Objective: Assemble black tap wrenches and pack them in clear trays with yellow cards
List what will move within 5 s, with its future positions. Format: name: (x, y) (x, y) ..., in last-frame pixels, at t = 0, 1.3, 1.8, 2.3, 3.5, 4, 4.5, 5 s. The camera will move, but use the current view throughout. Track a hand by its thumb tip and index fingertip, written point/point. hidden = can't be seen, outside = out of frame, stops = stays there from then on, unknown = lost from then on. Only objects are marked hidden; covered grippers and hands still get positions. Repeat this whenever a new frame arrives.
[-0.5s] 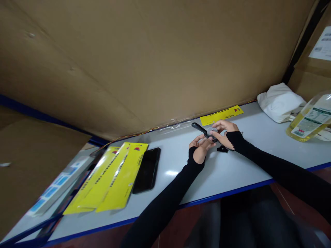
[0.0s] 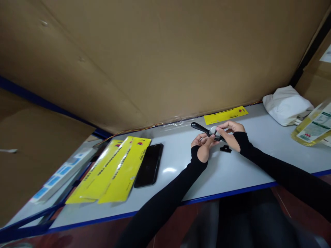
black tap wrench body: (212, 134) (208, 134) (209, 135) (213, 136) (211, 137) (210, 138) (214, 141) (214, 141)
small black cap plate: (226, 149) (226, 149) (222, 130) (213, 135) (212, 136) (211, 137) (215, 140) (215, 141)
left hand: (217, 135)/(206, 136) (208, 128)/(199, 133) (211, 131)/(202, 134) (212, 132)/(211, 133) (214, 133)/(208, 134) (210, 132)/(205, 134) (213, 136)/(210, 137) (214, 137)/(211, 138)
right hand: (217, 128)/(218, 130) (221, 138)/(222, 135) (221, 128)/(225, 128) (214, 135)/(216, 134) (214, 139)/(213, 134) (239, 126)/(238, 123) (239, 130)/(241, 130) (240, 138)/(239, 136)

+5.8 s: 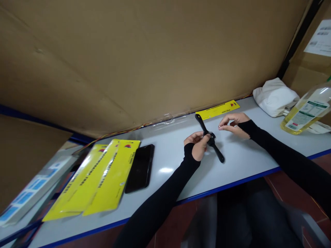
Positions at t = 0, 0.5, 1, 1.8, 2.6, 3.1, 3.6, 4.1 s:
small silver screw: (220, 127) (212, 137) (215, 140) (210, 135) (211, 132) (208, 134) (210, 135) hidden
left hand: (211, 134)/(206, 135) (212, 134)/(206, 136) (218, 136)/(209, 137) (209, 132)/(206, 134) (210, 129)/(206, 131) (210, 132)/(205, 133) stops
right hand: (217, 128)/(218, 128) (210, 139)/(212, 141) (212, 142)/(216, 137) (210, 140)/(211, 136) (212, 134)/(213, 132) (210, 135)/(215, 138) (211, 140)/(213, 140) (214, 133)/(209, 138)

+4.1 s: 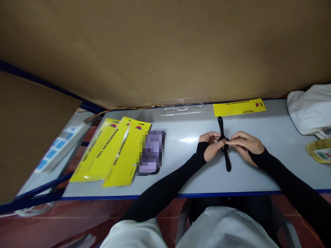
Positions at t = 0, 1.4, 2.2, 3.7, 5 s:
right hand: (233, 143)/(225, 146) (228, 143)/(235, 147) (230, 146)/(230, 145) (229, 143)/(224, 143) (227, 144)/(226, 143)

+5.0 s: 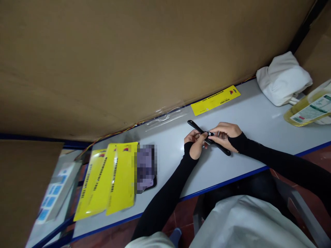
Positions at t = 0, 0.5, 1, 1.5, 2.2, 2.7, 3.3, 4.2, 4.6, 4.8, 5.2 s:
right hand: (209, 137)/(209, 136) (216, 135)/(210, 140) (213, 139)/(212, 138) (216, 135)/(211, 137) (214, 139)/(209, 134) (217, 136)/(216, 146) (214, 136)/(205, 133) (211, 140)/(208, 139) (210, 137)/(214, 138) (210, 136)/(216, 137) (215, 139)/(209, 135)

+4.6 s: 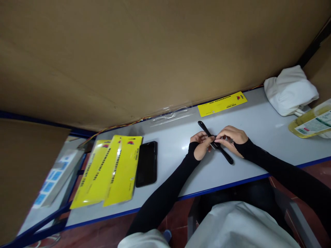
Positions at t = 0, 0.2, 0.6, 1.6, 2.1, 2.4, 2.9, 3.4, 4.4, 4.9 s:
right hand: (215, 140)/(218, 141) (215, 138)/(220, 139) (219, 141)/(214, 137) (218, 139)/(226, 143) (217, 138)/(225, 142) (217, 138)/(221, 142) (218, 138)/(220, 141) (218, 139)/(221, 142) (219, 144)/(214, 139) (214, 143)/(218, 142)

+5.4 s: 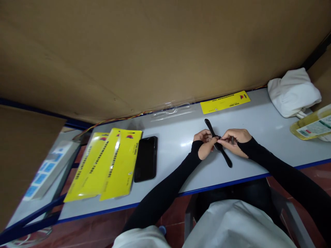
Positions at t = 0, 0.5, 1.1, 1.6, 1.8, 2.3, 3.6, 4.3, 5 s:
right hand: (217, 142)/(224, 144) (223, 141)/(229, 143) (220, 146)/(229, 148) (219, 148)/(229, 152) (221, 150)/(227, 153) (220, 145)/(226, 143) (220, 149)/(223, 141) (223, 145)/(220, 141) (218, 143)/(220, 140)

